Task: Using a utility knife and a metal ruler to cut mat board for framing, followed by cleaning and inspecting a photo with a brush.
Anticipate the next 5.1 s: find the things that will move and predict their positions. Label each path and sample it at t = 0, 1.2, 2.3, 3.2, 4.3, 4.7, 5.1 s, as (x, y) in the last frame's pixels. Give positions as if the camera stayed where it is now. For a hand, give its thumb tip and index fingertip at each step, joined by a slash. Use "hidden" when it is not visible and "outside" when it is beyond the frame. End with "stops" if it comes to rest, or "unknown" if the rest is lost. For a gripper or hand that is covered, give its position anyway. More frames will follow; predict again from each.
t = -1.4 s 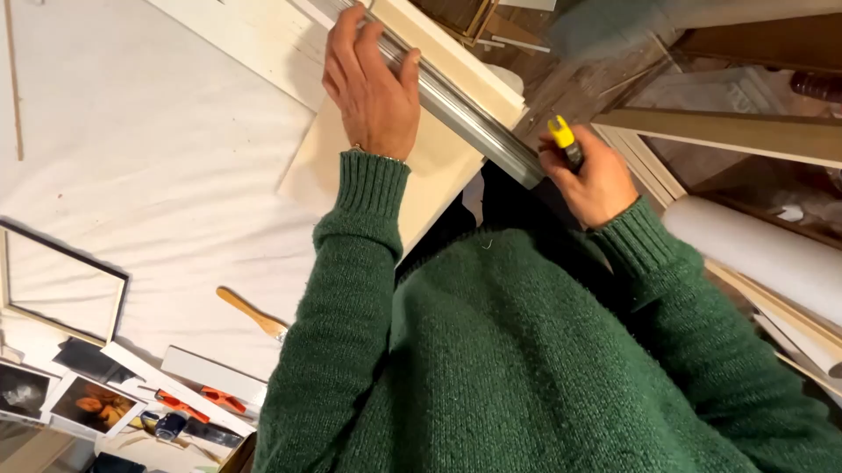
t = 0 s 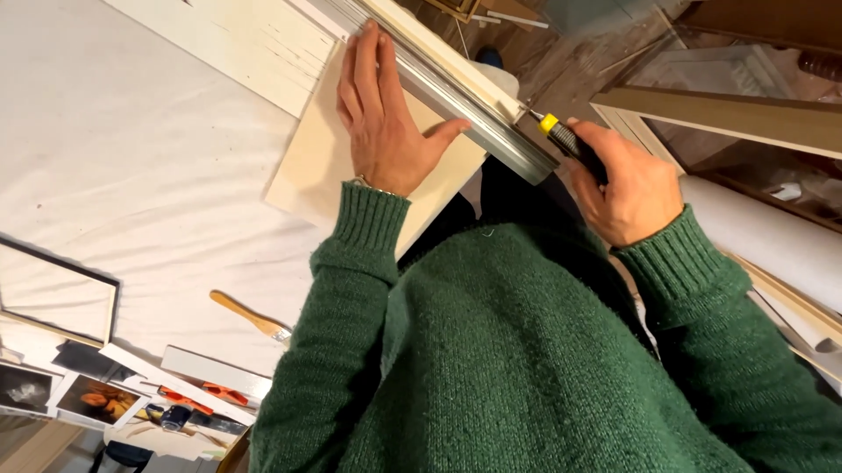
yellow and black utility knife: (571, 143) (559, 137) (431, 37) (430, 36) (550, 133) stops
metal ruler: (434, 87) (431, 81) (420, 76) (421, 74) (432, 74) stops
right hand: (571, 166)/(577, 123) (569, 160)/(563, 119) (448, 67)/(441, 17) (446, 62)/(441, 15) (564, 158)/(556, 118) stops

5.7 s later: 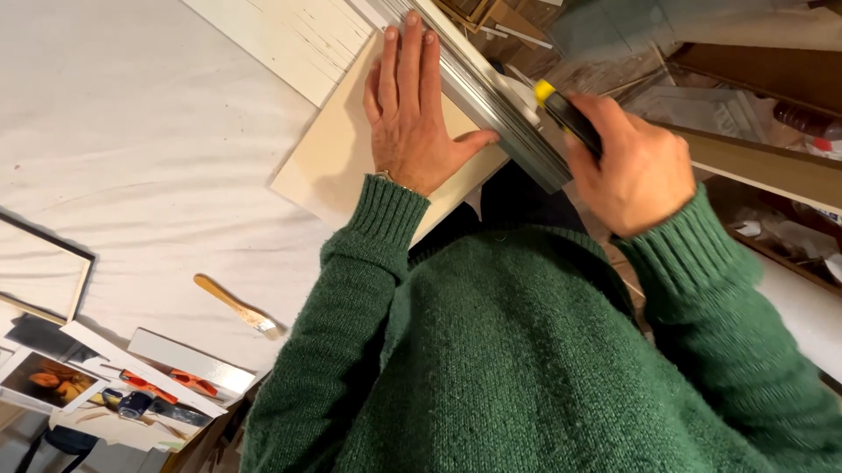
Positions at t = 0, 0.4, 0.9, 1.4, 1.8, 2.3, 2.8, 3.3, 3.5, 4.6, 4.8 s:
yellow and black utility knife: (566, 114) (479, 45) (478, 47) (535, 57) (606, 151) (628, 166) (569, 103) (489, 57) (484, 51) (483, 52) (501, 67)
metal ruler: (464, 81) (463, 78) (464, 78) (475, 82) (485, 89) (495, 101) (515, 106) (483, 85) (483, 83) (493, 103) (501, 103)
left hand: (500, 137)/(423, 35) (495, 142)/(424, 34) (496, 140)/(425, 33) (495, 132)/(423, 31) (499, 115)/(427, 35) (505, 113)/(432, 43) (520, 126)/(462, 48) (521, 126)/(459, 52) stops
right hand: (572, 136)/(578, 96) (494, 77)/(493, 29) (492, 76)/(491, 30) (541, 86)/(554, 52) (603, 173)/(616, 148) (627, 192)/(645, 159) (578, 125)/(573, 73) (506, 82)/(481, 29) (504, 78)/(475, 26) (506, 67)/(470, 29) (523, 88)/(488, 44)

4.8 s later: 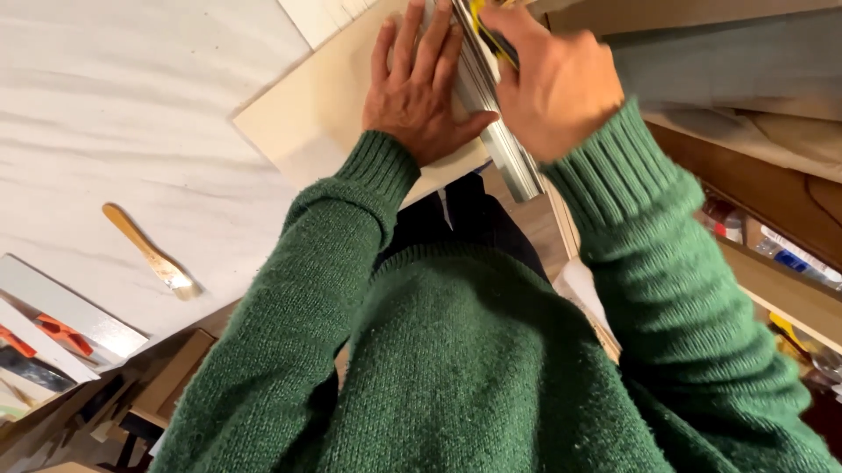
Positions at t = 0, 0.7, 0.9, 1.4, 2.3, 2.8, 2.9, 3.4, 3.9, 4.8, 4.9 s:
yellow and black utility knife: (496, 37) (568, 125) (526, 55) (482, 13) (549, 152) (563, 145) (546, 109) (478, 9) (476, 5) (568, 149) (555, 107)
metal ruler: (482, 85) (485, 81) (485, 87) (476, 81) (476, 80) (472, 79) (475, 75) (470, 77) (469, 73) (472, 74) (476, 69)
right hand: (510, 65)/(490, 9) (574, 153)/(565, 103) (537, 86)/(527, 28) (494, 35)/outside (556, 170)/(541, 123) (573, 168)/(563, 123) (551, 134)/(540, 85) (488, 23)/outside (487, 25)/outside (577, 165)/(568, 124) (557, 131)/(550, 86)

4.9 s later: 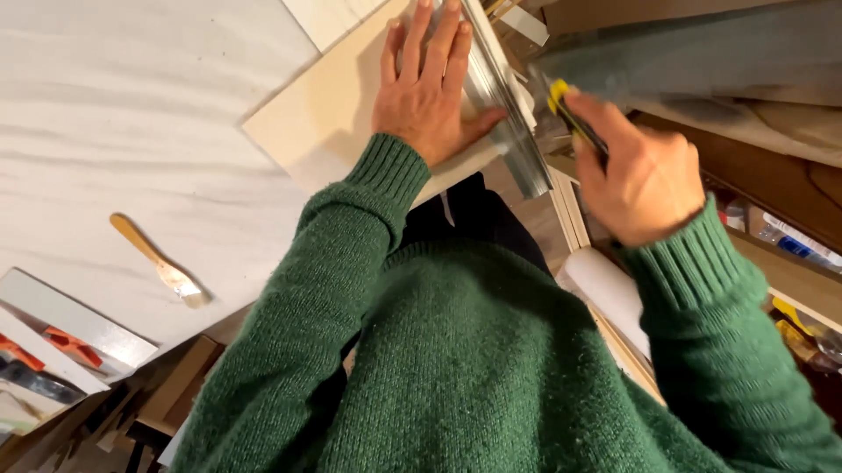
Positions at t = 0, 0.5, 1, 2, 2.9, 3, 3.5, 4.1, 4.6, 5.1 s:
yellow and black utility knife: (576, 121) (497, 17) (493, 19) (590, 147) (519, 128) (529, 114) (501, 29) (488, 16) (544, 129) (598, 185)
right hand: (579, 144)/(570, 100) (507, 33)/outside (506, 38)/outside (589, 173)/(591, 140) (531, 135)/(519, 118) (535, 132)/(530, 102) (513, 50)/outside (501, 34)/outside (551, 145)/(540, 100) (606, 215)/(594, 172)

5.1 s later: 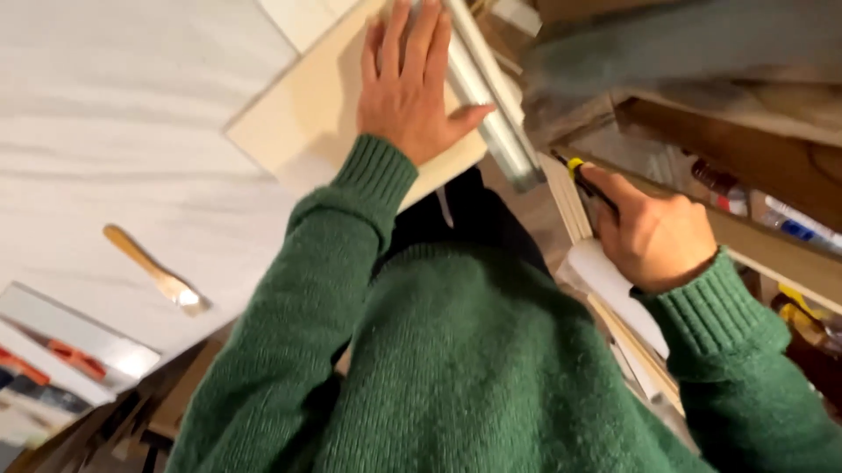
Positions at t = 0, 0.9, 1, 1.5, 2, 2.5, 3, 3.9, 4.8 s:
yellow and black utility knife: (592, 185) outside outside (553, 149) (553, 106) (470, 3) (505, 82) (565, 168) (570, 76)
metal ruler: (471, 79) (468, 69) (467, 70) (471, 66) (469, 66) (463, 73) (467, 72) (466, 78) (143, 71)
cream mat board: (357, 110) (357, 110) (357, 110) (357, 110) (357, 110) (357, 110) (357, 110) (357, 110) (380, 103)
left hand: (491, 108)/(439, 16) (492, 104)/(441, 6) (493, 105)/(442, 8) (492, 103)/(438, 6) (490, 103)/(437, 4) (487, 103)/(436, 4) (490, 104)/(439, 4) (493, 96)/(435, 4) (170, 153)/(134, 121)
right hand: (600, 215)/(588, 172) (484, 25)/outside (480, 26)/outside (567, 167)/(548, 125) (556, 127)/(551, 75) (480, 22)/outside (512, 97)/(501, 52) (532, 199)/(562, 192) (519, 98)/(539, 102)

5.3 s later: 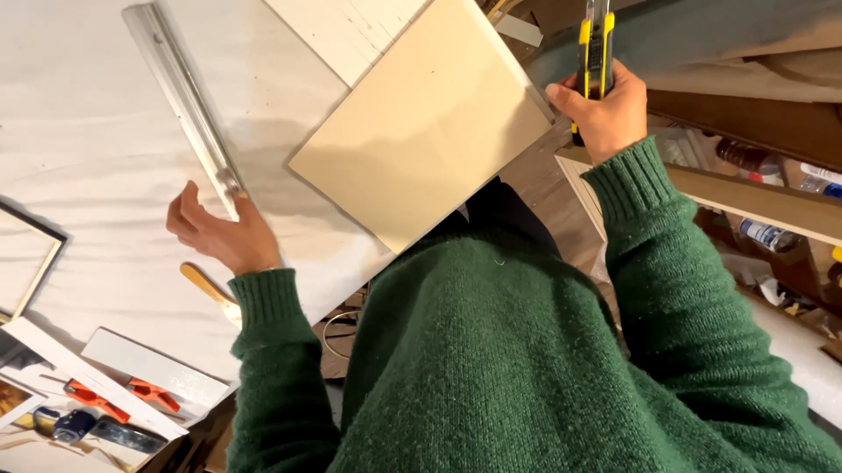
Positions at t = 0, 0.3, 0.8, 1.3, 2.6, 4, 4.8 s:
yellow and black utility knife: (595, 55) (569, 35) (558, 18) (554, 29) outside (565, 8) (568, 5)
cream mat board: (421, 122) (422, 122) (426, 114) (422, 112) (422, 92) stops
left hand: (235, 199)/(190, 185) (407, 165)/(388, 125) (452, 155)/(445, 112) (484, 91)/(454, 56) (495, 52)/(457, 20) (495, 56)/(461, 18) (501, 63)/(469, 23)
right hand: (551, 90)/(570, 88) (534, 58)/(554, 57) (521, 39)/(543, 27) (521, 17)/(522, 25) outside outside (536, 5)/(545, 6)

